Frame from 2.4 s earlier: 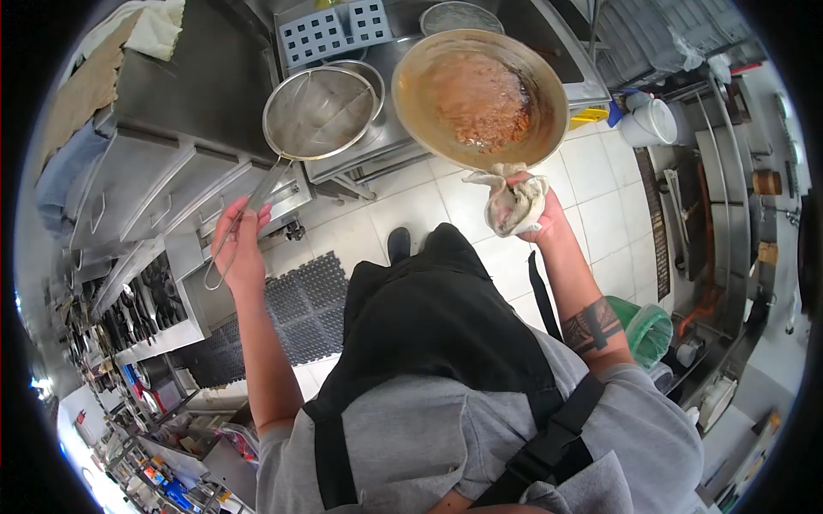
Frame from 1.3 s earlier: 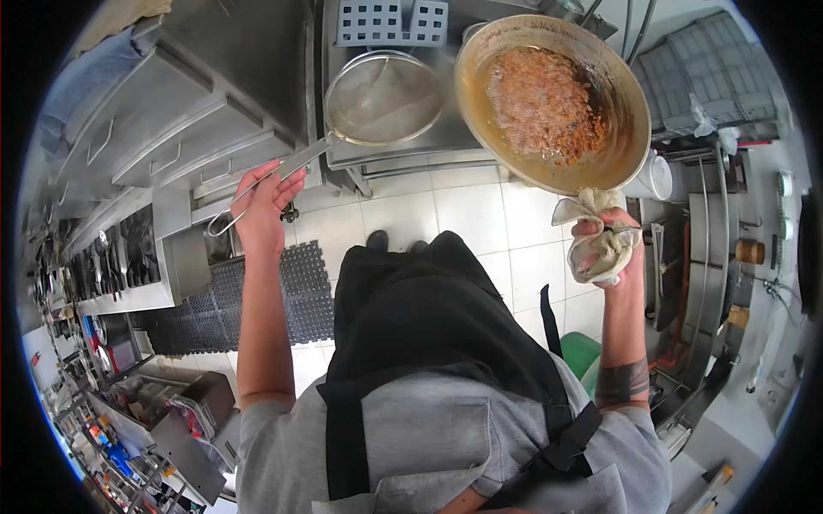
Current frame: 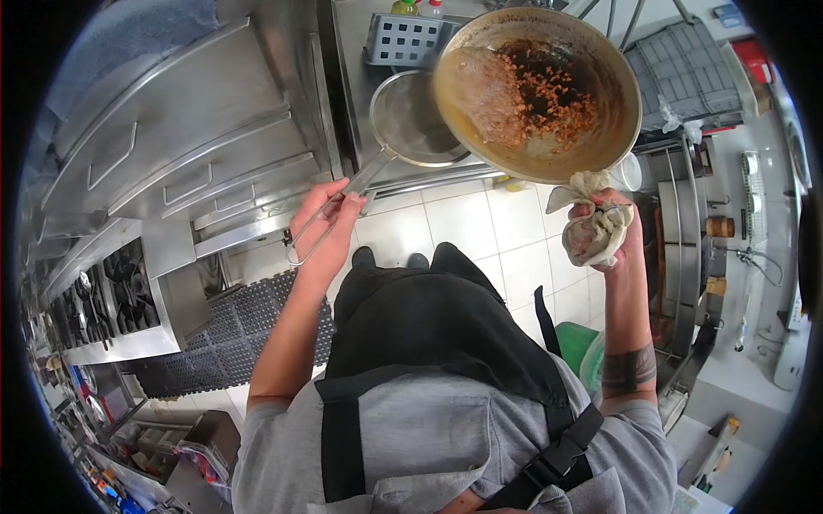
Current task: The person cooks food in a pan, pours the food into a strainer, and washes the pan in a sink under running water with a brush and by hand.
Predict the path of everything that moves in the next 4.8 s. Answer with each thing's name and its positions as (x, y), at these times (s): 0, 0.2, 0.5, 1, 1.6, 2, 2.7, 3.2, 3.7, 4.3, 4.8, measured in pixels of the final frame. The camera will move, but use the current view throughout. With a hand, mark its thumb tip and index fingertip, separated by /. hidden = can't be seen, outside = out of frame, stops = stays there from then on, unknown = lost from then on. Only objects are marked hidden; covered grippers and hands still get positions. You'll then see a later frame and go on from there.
large metal wok: (536, 95) (536, 93) (536, 90) (537, 86) (531, 77) (522, 71) (499, 63) (489, 61) (484, 60) (500, 55) (490, 50)
off-white cloth rag: (593, 222) (592, 223) (593, 223) (596, 220) (596, 205) (597, 199) (594, 188) (586, 189) (586, 188) (582, 172) (591, 176)
left hand: (353, 199)/(347, 183) (356, 200)/(349, 185) (358, 203)/(351, 188) (359, 204)/(352, 189) (339, 188)/(336, 175) (341, 186)/(337, 173) (353, 191)/(344, 176) (365, 202)/(357, 188) (386, 212)/(376, 195) (391, 217)/(382, 202) (390, 210)/(381, 195)
right hand: (597, 194)/(581, 185) (596, 194)/(581, 186) (598, 195)/(583, 188) (598, 191)/(586, 180) (599, 180)/(588, 172) (597, 178)/(589, 173) (590, 186)/(584, 163) (577, 195)/(575, 168) (580, 195)/(578, 169) (581, 184)/(576, 156) (588, 173)/(582, 145)

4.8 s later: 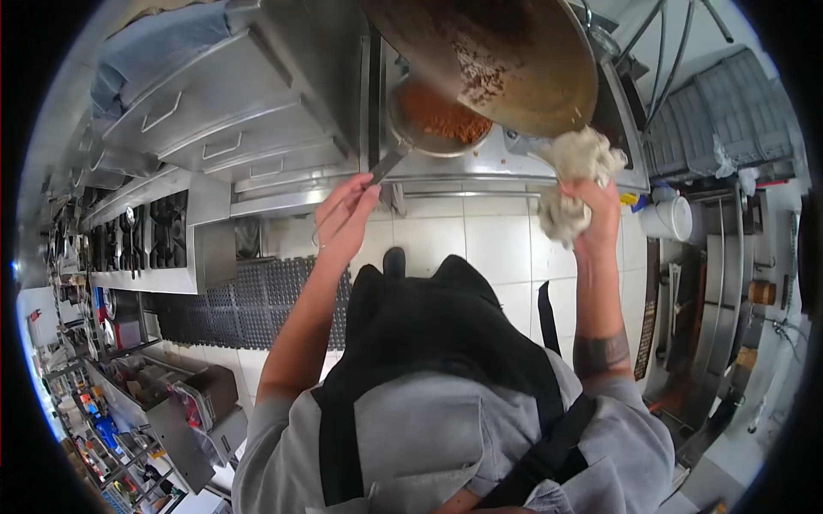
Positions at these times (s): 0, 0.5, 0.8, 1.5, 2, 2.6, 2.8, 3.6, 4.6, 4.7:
large metal wok: (495, 54) (551, 34) (613, 71) (556, 91) stops
off-white cloth rag: (575, 175) (604, 170) (632, 172) (594, 123) (591, 150) (630, 108) (602, 43) (600, 71) (605, 234) (583, 235)
left hand: (374, 192)/(370, 178) (380, 198)/(375, 182) (374, 199)/(366, 177) (444, 257)/(432, 252) (458, 275)/(449, 272) (540, 217)/(534, 213) (569, 180)/(564, 180) (588, 199)/(580, 199) (566, 320)/(557, 313) (567, 305)/(558, 298)
right hand: (567, 170)/(568, 142) (624, 151)/(610, 142) (650, 158)/(644, 144) (603, 118)/(597, 108) (601, 128)/(592, 129) (626, 104)/(631, 92) (605, 49)/(605, 35) (604, 59)/(603, 53) (612, 230)/(596, 220) (592, 235)/(576, 224)

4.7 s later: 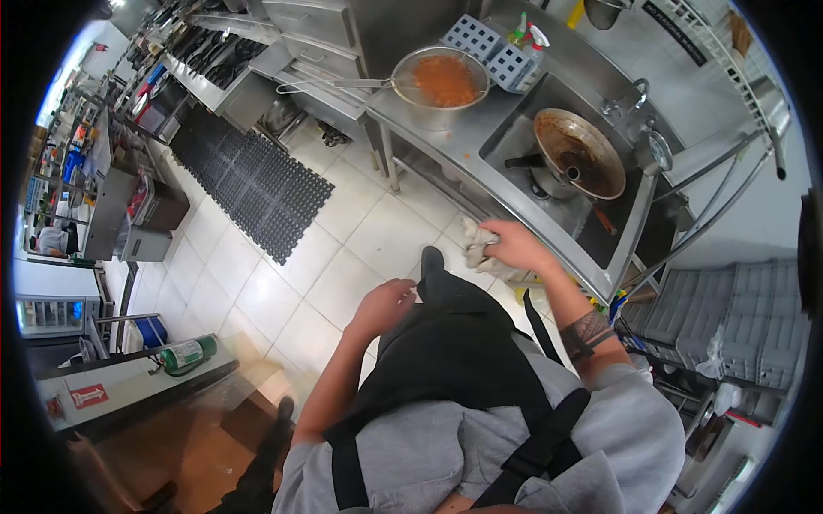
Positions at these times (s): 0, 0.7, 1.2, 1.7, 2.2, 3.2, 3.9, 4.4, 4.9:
long-handled mesh strainer: (441, 78) (441, 78) (434, 72) (428, 69) (439, 80) (443, 76) (437, 75) (433, 78) (402, 73)
steel pot: (437, 108) (437, 108) (437, 108) (437, 108) (437, 108) (441, 96) (437, 97) (436, 99) (413, 96)
off-white cloth rag: (480, 245) (432, 189) (403, 191) (391, 198) (459, 148) (464, 136) (471, 131) (475, 139) (460, 131)
left hand: (412, 297)/(413, 287) (332, 78)/(336, 51) (326, 72)/(334, 75) (334, 86)/(341, 93) (387, 65)/(393, 70) (402, 56)/(406, 63) (394, 68)/(400, 71) (386, 75)/(392, 76) (355, 82)/(361, 80)
right hand: (488, 253)/(479, 230) (440, 192)/(435, 180) (407, 181)/(414, 187) (412, 173)/(406, 184) (477, 135)/(478, 133) (479, 114)/(475, 112) (481, 108)/(475, 103) (481, 111)/(478, 110) (464, 103)/(456, 99)

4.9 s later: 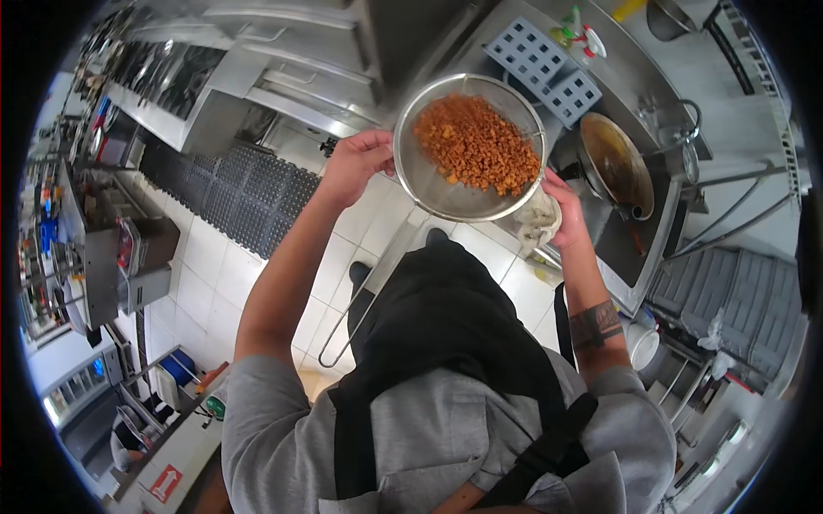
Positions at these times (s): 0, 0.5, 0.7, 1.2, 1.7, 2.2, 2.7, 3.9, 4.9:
long-handled mesh strainer: (469, 146) (300, 189) (207, 223) (103, 210) (74, 196) (69, 193) (70, 210) (65, 225) hidden
steel pot: (472, 159) (320, 202) (227, 229) (113, 209) (81, 192) (74, 189) (75, 208) (72, 225) hidden
off-white cloth rag: (538, 218) (416, 219) (305, 221) (141, 183) (94, 165) (82, 165) (80, 184) (93, 216) hidden
left hand: (392, 147)/(399, 141) (256, 206)/(262, 201) (191, 243)/(194, 238) (108, 240)/(110, 237) (79, 218)/(81, 216) (75, 209)/(76, 208) (78, 225)/(79, 225) (138, 225)/(140, 219) (203, 238)/(209, 233)
right hand: (542, 181)/(527, 164) (403, 181)/(387, 166) (284, 192)/(273, 182) (129, 174)/(129, 178) (87, 165)/(87, 171) (76, 169)/(77, 175) (76, 191)/(78, 197) (85, 216)/(88, 219) (192, 373)/(192, 370)

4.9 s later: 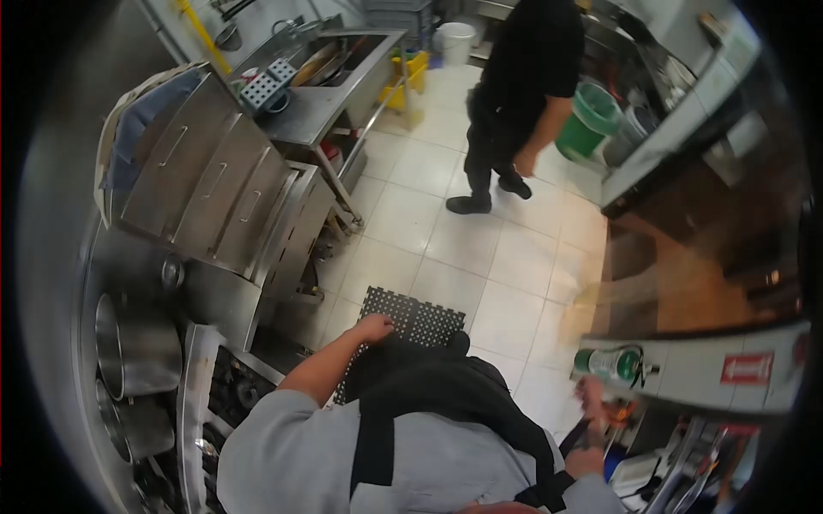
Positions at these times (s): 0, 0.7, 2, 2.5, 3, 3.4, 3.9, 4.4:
large metal wok: (320, 63) (320, 63) (320, 63) (320, 63) (319, 58) (327, 64) (318, 50) (313, 41)
left hand: (392, 332)/(389, 331) (372, 223)/(366, 226) (339, 48)/(339, 48) (317, 40)/(320, 40) (337, 36)/(339, 38) (334, 61)/(335, 66) (312, 29)/(309, 34) (307, 15)/(303, 18)
right hand: (583, 379)/(580, 381) (503, 158)/(508, 165) (305, 28)/(305, 33) (315, 32)/(319, 35) (301, 33)/(302, 37) (285, 29)/(292, 35) (285, 31)/(298, 33) (288, 25)/(294, 27)

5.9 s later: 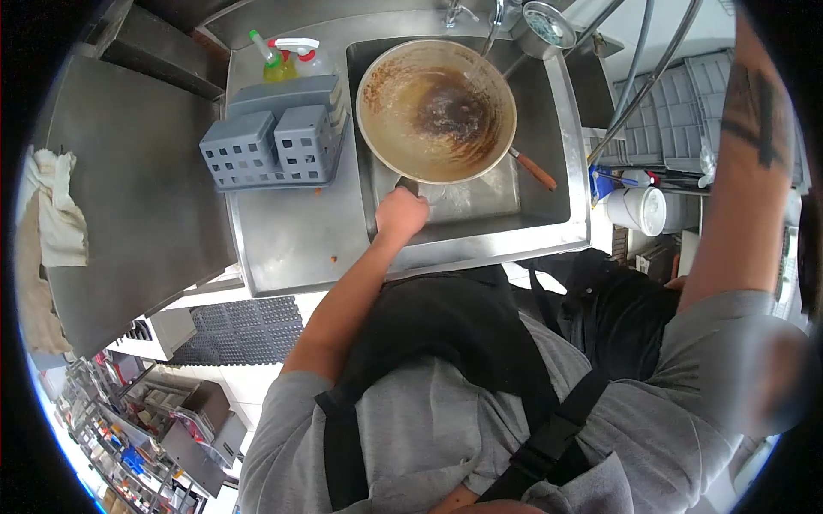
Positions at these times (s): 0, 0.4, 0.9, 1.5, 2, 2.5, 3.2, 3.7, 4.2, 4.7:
bamboo wok brush: hidden (491, 138) (464, 143) (467, 136) (453, 137) (406, 130) (409, 117) (482, 87) (514, 125) (510, 163)
left hand: (417, 199)/(408, 204) (425, 194)/(412, 197) (436, 192)/(421, 195) (437, 193)/(421, 197) (435, 190)/(420, 193) (433, 193)/(418, 194) (437, 190)/(423, 193) (431, 188)/(418, 191) stops

